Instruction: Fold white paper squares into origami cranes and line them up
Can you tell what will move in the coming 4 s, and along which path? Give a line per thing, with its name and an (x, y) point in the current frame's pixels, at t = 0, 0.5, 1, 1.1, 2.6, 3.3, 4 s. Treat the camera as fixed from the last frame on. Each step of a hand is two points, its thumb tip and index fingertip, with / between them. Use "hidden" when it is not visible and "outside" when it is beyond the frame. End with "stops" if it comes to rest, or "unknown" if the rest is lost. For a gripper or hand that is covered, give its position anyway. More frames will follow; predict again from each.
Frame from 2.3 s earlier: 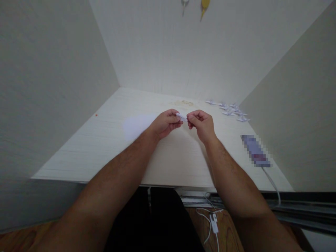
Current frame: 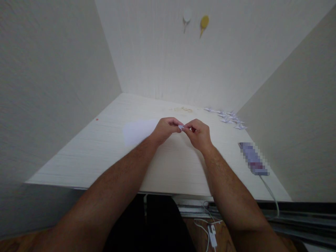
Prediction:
left hand: (183, 131)/(182, 126) (184, 130)/(183, 127) (180, 123)/(178, 120) (181, 123)/(178, 120) (183, 127)/(181, 128) (184, 132)/(180, 126) (185, 128)/(180, 125)
right hand: (183, 127)/(185, 129) (186, 127)/(186, 130) (188, 123)/(189, 121) (186, 124)/(188, 122) (185, 130)/(185, 131) (186, 131)/(183, 130) (184, 126)/(186, 126)

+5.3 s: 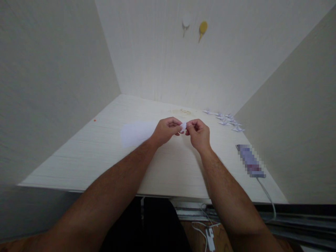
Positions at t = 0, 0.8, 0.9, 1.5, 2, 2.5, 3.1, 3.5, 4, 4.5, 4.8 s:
right hand: (188, 124)/(188, 124) (183, 127)/(187, 121) (183, 127)/(187, 120) (186, 127)/(186, 124) (186, 128)/(184, 128) stops

